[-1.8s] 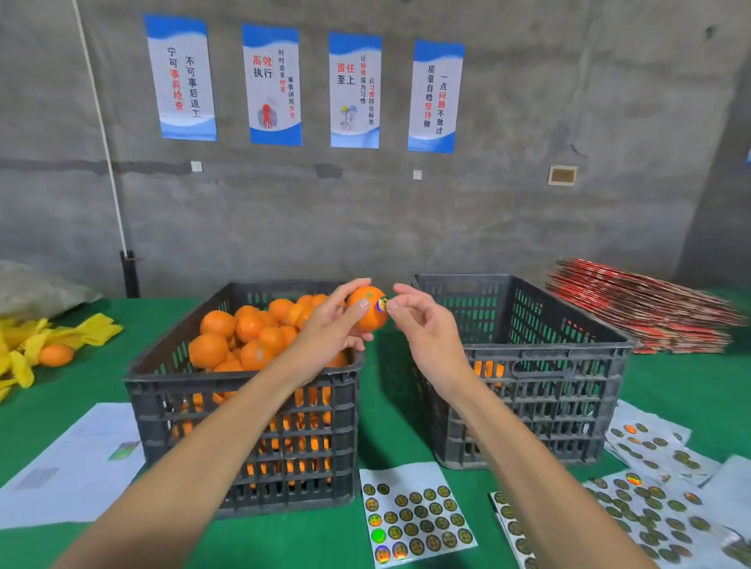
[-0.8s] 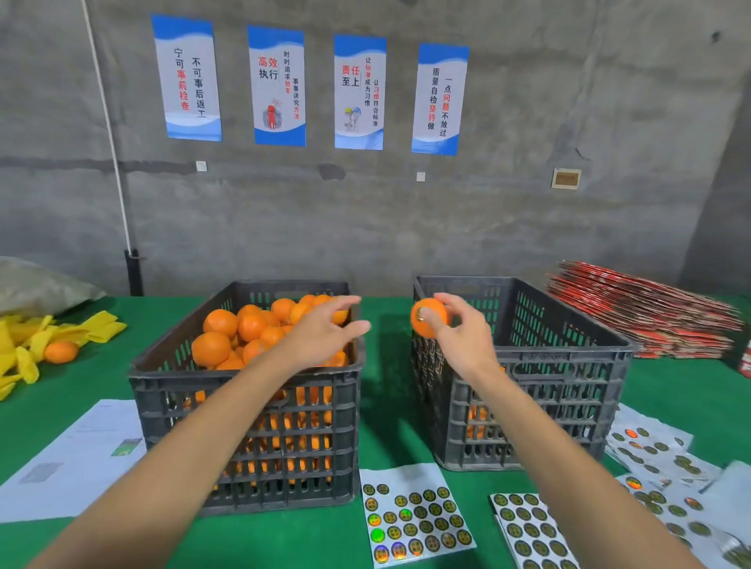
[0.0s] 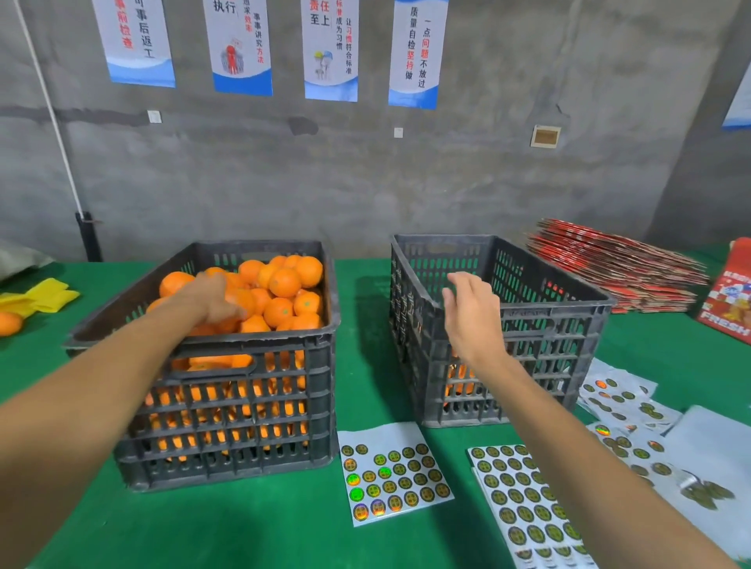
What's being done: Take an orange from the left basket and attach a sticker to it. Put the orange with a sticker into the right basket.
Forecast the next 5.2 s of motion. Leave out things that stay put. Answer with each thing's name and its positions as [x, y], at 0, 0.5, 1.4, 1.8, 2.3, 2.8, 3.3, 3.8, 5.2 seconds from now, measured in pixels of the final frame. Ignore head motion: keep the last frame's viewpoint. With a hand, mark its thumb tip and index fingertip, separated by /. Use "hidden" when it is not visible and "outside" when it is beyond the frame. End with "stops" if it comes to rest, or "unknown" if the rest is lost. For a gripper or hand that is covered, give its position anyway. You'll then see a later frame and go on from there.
orange: [236, 303] [291, 275] [288, 273] [290, 272] stops
left hand: [247, 313]/[219, 290] [307, 275]/[270, 263] [305, 273]/[271, 259] [305, 273]/[273, 258] [305, 271]/[274, 256] stops
right hand: [446, 291]/[449, 278] [372, 446]/[370, 438] [363, 443]/[362, 442] [340, 451]/[343, 443] [348, 449]/[356, 442] [362, 446]/[363, 443] [358, 452]/[360, 441] [375, 448]/[368, 444] [367, 433]/[368, 443]

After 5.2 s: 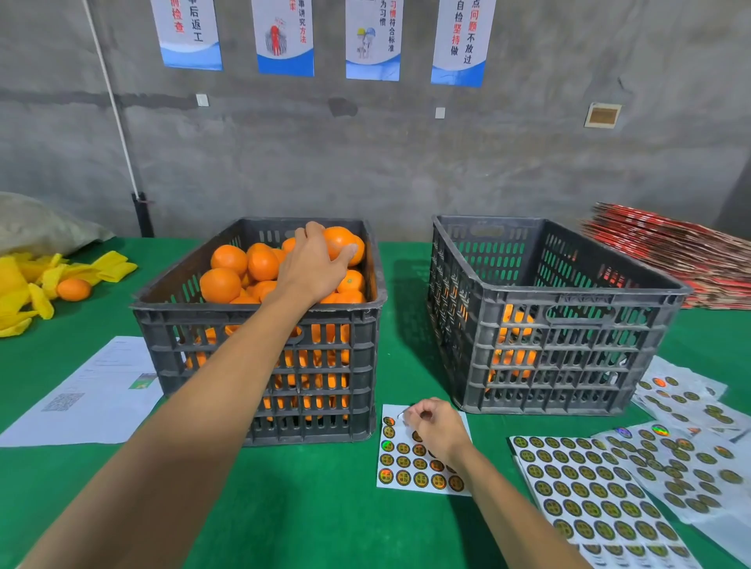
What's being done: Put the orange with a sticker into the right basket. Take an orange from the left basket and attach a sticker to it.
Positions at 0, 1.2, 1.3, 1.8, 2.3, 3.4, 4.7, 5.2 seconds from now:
orange: [337, 243] [361, 246] [361, 246] [402, 252] [523, 263] hidden hidden hidden
orange: [221, 285] [221, 285] [221, 285] [221, 285] [221, 282] [317, 238] [332, 248] [331, 248]
round holographic sticker: [406, 417] [377, 241] [375, 239] hidden hidden hidden hidden hidden
left hand: [351, 243]/[321, 227] [377, 259]/[356, 229] [376, 257]/[355, 227] [391, 259]/[395, 250] [233, 301]/[208, 296] [341, 231]/[301, 232] [348, 238]/[320, 234] [347, 236]/[318, 235]
right hand: [406, 413]/[407, 423] [384, 254]/[380, 241] [378, 260]/[380, 236] [393, 274]/[411, 231] [512, 261]/[539, 259] [407, 392]/[404, 401] [384, 414]/[390, 414] [395, 417]/[400, 413]

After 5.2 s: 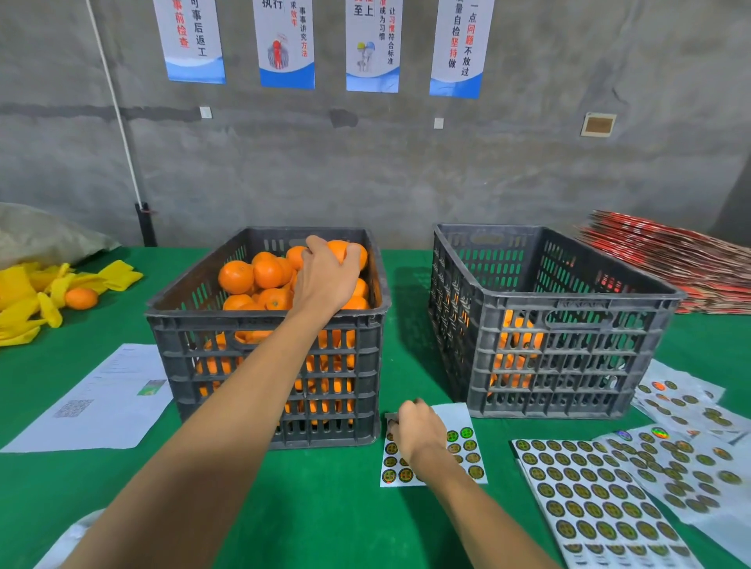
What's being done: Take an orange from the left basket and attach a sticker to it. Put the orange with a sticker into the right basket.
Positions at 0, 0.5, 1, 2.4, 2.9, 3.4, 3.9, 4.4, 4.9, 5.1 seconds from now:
orange: [337, 256] [336, 255] [335, 254] [361, 258] [373, 258] [381, 256] [507, 267] hidden hidden hidden
orange: [236, 277] [236, 277] [236, 277] [236, 277] [236, 277] [236, 277] [236, 277] [240, 277] [364, 260] [348, 255]
round holographic sticker: hidden hidden hidden [404, 364] [381, 260] [381, 256] hidden hidden hidden hidden
left hand: [352, 244]/[324, 243] [349, 244]/[322, 243] [350, 243]/[320, 241] [359, 238]/[365, 236] [371, 238]/[387, 237] [383, 247]/[388, 228] [284, 269]/[286, 249] [238, 288]/[233, 268] [382, 259]/[357, 268] [367, 252]/[328, 253]
right hand: [399, 422]/[403, 417] [392, 424]/[395, 423] [386, 434]/[393, 421] [410, 366]/[407, 370] [387, 259]/[383, 265] [385, 260]/[398, 247] [499, 271]/[505, 256] [526, 283]/[503, 282] [434, 314]/[440, 296] [405, 385]/[408, 382]

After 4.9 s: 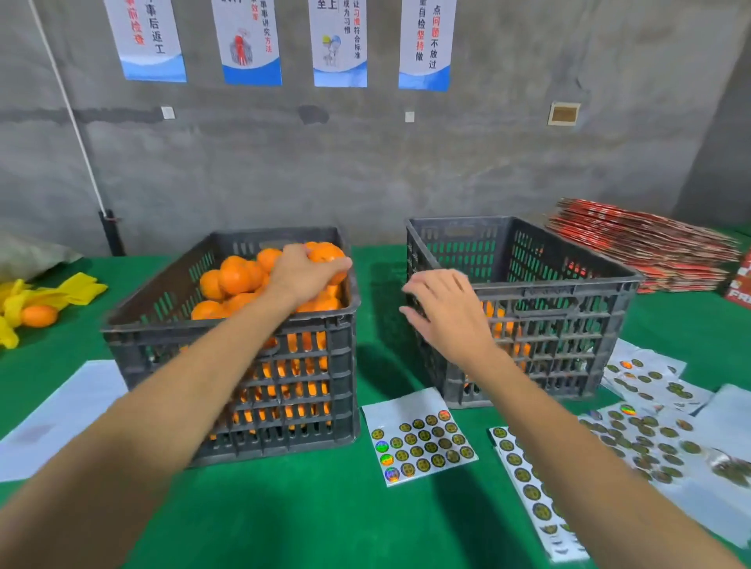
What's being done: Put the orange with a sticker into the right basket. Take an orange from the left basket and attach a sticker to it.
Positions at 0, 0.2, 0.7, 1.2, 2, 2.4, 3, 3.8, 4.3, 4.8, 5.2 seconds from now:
orange: [327, 260] [312, 255] [318, 260] [324, 255] [339, 249] [345, 246] [477, 255] hidden hidden hidden hidden
orange: hidden hidden hidden hidden hidden hidden hidden [304, 251] [326, 257] stops
round holographic sticker: hidden hidden hidden [399, 380] [354, 251] [362, 244] hidden hidden hidden hidden hidden
left hand: [350, 258]/[325, 268] [334, 251]/[296, 254] [341, 256]/[298, 247] [348, 257]/[311, 233] [357, 269]/[343, 220] [370, 262]/[351, 222] [279, 286]/[275, 271] [324, 247]/[293, 245] [344, 258]/[314, 244] stops
right hand: [405, 310]/[411, 291] [381, 382]/[384, 379] [378, 436]/[382, 438] [389, 382]/[387, 382] [355, 251]/[358, 255] [358, 244]/[360, 236] [473, 251]/[483, 239] [460, 266]/[461, 264] [395, 409]/[397, 405] [405, 421]/[408, 434] [400, 431]/[405, 423]

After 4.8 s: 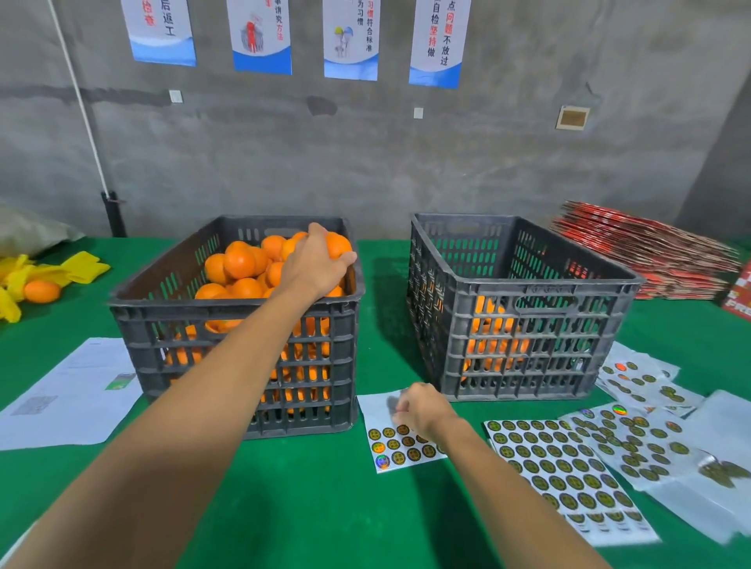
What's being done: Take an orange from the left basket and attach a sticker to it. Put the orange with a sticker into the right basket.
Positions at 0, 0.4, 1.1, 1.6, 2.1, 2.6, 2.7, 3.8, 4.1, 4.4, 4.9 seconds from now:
orange: [334, 249] [335, 248] [345, 243] [364, 245] [363, 246] [379, 247] [378, 247] hidden hidden hidden hidden
orange: hidden hidden hidden hidden hidden hidden hidden [328, 291] [333, 257] [382, 245] [388, 253]
round holographic sticker: hidden hidden hidden [380, 230] [372, 246] [388, 246] [387, 245] hidden hidden hidden hidden
left hand: [353, 250]/[323, 233] [353, 251]/[324, 234] [363, 247]/[345, 220] [379, 265]/[379, 224] [379, 265]/[378, 224] [395, 259]/[392, 221] [394, 254]/[392, 224] [328, 303]/[330, 284] [340, 276]/[329, 243] [404, 251]/[373, 220] [404, 260]/[390, 236]
right hand: [402, 411]/[404, 424] [397, 420]/[401, 413] [402, 414]/[403, 413] [392, 231]/[384, 232] [371, 243]/[387, 225] [392, 238]/[390, 237] [392, 239]/[387, 241] [492, 260]/[484, 261] [476, 266]/[469, 262] [390, 363]/[389, 355] [362, 440]/[364, 428]

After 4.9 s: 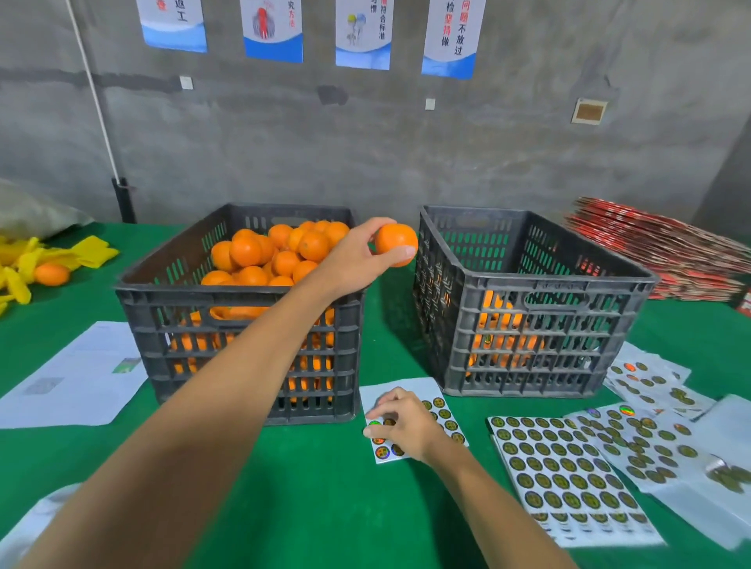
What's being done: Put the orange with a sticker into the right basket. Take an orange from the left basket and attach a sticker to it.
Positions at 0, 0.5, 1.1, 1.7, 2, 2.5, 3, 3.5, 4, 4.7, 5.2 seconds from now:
orange: [395, 244] [397, 244] [397, 246] [397, 245] [397, 244] [398, 245] [398, 245] [398, 245] [397, 245] [382, 238] [379, 234]
round holographic sticker: hidden hidden hidden hidden hidden hidden hidden hidden hidden [409, 226] [392, 231]
left hand: [412, 252]/[399, 227] [413, 253]/[400, 226] [415, 255]/[399, 225] [415, 257]/[398, 225] [414, 255]/[398, 223] [415, 256]/[399, 225] [415, 255]/[399, 224] [414, 255]/[398, 223] [413, 252]/[396, 224] [390, 228]/[391, 210] [388, 220]/[383, 210]
right hand: [364, 432]/[366, 420] [378, 426]/[378, 413] [377, 418]/[376, 415] [378, 421]/[379, 414] [377, 416]/[375, 408] [381, 413]/[377, 405] [385, 415]/[385, 415] [385, 413]/[385, 414] [398, 420]/[386, 410] [424, 228]/[406, 230] [409, 230]/[403, 218]

